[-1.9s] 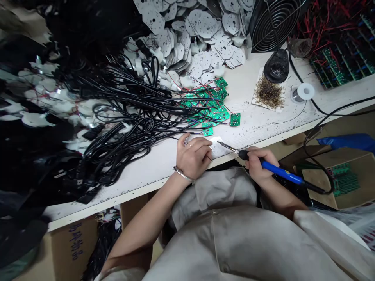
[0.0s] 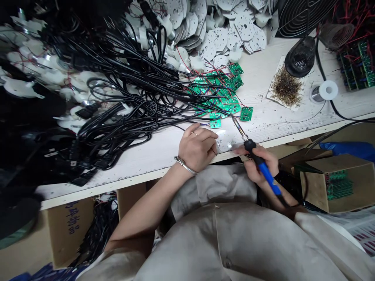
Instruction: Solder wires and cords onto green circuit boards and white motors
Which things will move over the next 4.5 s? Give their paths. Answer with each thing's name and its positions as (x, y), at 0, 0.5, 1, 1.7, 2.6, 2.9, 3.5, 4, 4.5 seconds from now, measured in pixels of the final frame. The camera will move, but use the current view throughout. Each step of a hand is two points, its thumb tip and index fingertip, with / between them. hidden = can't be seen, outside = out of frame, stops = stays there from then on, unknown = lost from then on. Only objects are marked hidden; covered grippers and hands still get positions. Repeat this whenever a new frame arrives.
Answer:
blue soldering iron: (261, 165) (242, 164) (242, 165) hidden (268, 156) (272, 156) (241, 164) stops
left hand: (214, 142)/(215, 146) (213, 157)/(218, 155) (214, 142)/(215, 142) (212, 145)/(214, 146) (213, 144)/(214, 146) (213, 144)/(214, 146) (214, 145)/(214, 145) (46, 60)/(46, 63) outside
right hand: (244, 161)/(250, 152) (231, 158)/(230, 152) (231, 159)/(229, 155) unknown

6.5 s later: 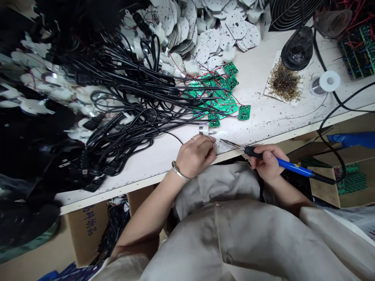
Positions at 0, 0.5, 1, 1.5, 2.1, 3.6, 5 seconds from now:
blue soldering iron: (274, 160) (269, 160) (273, 158) (282, 159) (254, 157) (277, 154) (301, 148)
white LED disc: (222, 140) (222, 140) (222, 140) (222, 140) (231, 137) (230, 137) (208, 145)
white motor with wires: (204, 130) (205, 130) (205, 129) (158, 143) stops
left hand: (214, 148)/(214, 151) (213, 148)/(214, 150) (213, 148)/(214, 150) (207, 157)/(206, 153) (221, 149)/(225, 147) (220, 145)/(220, 149) (189, 157)/(197, 154)
right hand: (264, 153)/(255, 151) (257, 152)/(248, 152) (262, 149)/(252, 150) (277, 150)/(267, 147) (243, 154)/(244, 144) (268, 147)/(257, 148) (295, 140)/(287, 134)

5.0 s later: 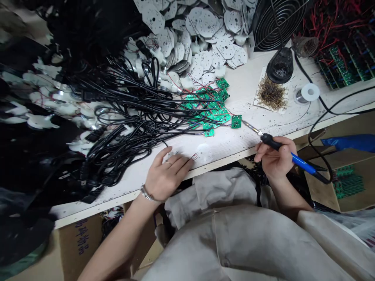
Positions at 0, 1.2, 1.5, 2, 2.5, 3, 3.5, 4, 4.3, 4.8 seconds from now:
blue soldering iron: (288, 153) (245, 63) (257, 76) (252, 77) (265, 99) (239, 156) (251, 160) (231, 164) (234, 165) (253, 162)
white LED disc: hidden hidden (237, 70) (236, 52) (227, 98) (216, 147) (217, 145) (214, 145) (215, 147) (218, 147)
left hand: (186, 165)/(193, 162) (211, 156)/(211, 147) (218, 147)/(212, 131) (219, 159)/(209, 150) (211, 157)/(212, 159) (203, 156)/(202, 159) (206, 150)/(206, 153) (183, 151)/(182, 152) (210, 149)/(210, 150) (208, 153)/(209, 155)
right hand: (282, 146)/(275, 140) (239, 65)/(232, 53) (247, 72)/(243, 65) (242, 86)/(238, 70) (237, 114)/(242, 90) (225, 154)/(220, 146) (243, 165)/(240, 147) (220, 159)/(217, 151) (223, 160)/(219, 152) (236, 164)/(234, 150)

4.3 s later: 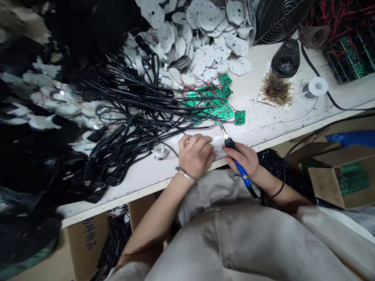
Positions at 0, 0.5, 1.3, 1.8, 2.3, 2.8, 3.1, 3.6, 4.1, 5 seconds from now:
blue soldering iron: (238, 164) (258, 161) (259, 164) (260, 163) (308, 146) (303, 124) (300, 123) (308, 130) (244, 162) (267, 162)
left hand: (213, 147)/(213, 148) (212, 151)/(213, 153) (210, 151)/(212, 153) (211, 151)/(212, 153) (211, 150)/(212, 152) (208, 158)/(216, 152) (208, 159)/(213, 158) (210, 156)/(211, 157) (214, 153)/(214, 154) (214, 151)/(215, 154)
right hand: (226, 158)/(223, 150) (241, 162)/(238, 148) (242, 158)/(240, 158) (242, 157)/(240, 156) (297, 129)/(291, 129) (294, 111)/(293, 110) (290, 112)/(290, 109) (293, 121)/(293, 116) (232, 160)/(228, 150) (253, 156)/(245, 156)

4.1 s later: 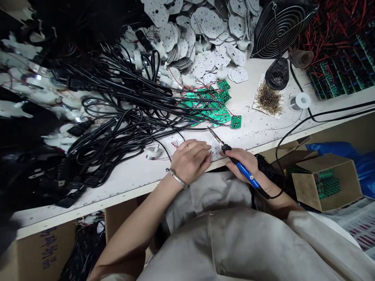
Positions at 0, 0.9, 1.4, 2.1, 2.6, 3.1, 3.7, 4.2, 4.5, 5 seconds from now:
blue soldering iron: (239, 165) (260, 165) (262, 164) (240, 164) (239, 170) (235, 169) stops
white motor with wires: hidden hidden hidden hidden hidden hidden hidden (75, 53) (58, 81) (42, 18)
left hand: (210, 155)/(210, 156) (210, 153)/(211, 156) (210, 154)/(211, 156) (210, 156)/(212, 157) (61, 90)/(73, 94) (84, 59)/(78, 57) unknown
right hand: (227, 163)/(225, 152) (248, 159)/(240, 159) (251, 158)/(242, 157) (232, 163)/(231, 154) (230, 162)/(230, 157) (228, 161)/(226, 156) (228, 160)/(226, 154) (228, 163)/(227, 158) stops

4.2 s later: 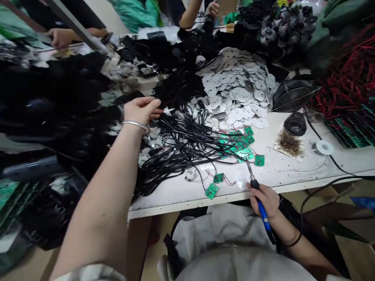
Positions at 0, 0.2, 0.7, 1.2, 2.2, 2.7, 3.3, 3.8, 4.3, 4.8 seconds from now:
blue soldering iron: (260, 204) (260, 205) (258, 202) (259, 202) (260, 194) (264, 195) (261, 191) (260, 192) (268, 198) (278, 200)
white LED disc: (243, 180) (243, 181) (242, 179) (243, 177) (242, 178) (246, 180) (245, 181) (243, 177) (249, 177) (248, 175)
white motor with wires: (168, 112) (153, 124) (161, 98) (191, 159) hidden hidden hidden hidden hidden (215, 172)
left hand: (151, 99)/(150, 99) (146, 119)/(143, 115) (152, 88)/(152, 91) (189, 148)/(183, 145) (233, 180)/(235, 180) (240, 185)/(241, 187) (240, 188)/(241, 188) (242, 188)/(245, 188) (247, 181)/(249, 183) (241, 180)/(243, 182)
right hand: (252, 194)/(251, 189) (252, 195)/(251, 190) (251, 194)/(250, 189) (248, 189)/(247, 187) (254, 187)/(250, 179) (253, 188)/(253, 180) (248, 186)/(247, 179) (247, 187)/(245, 184) (258, 189)/(255, 183) unknown

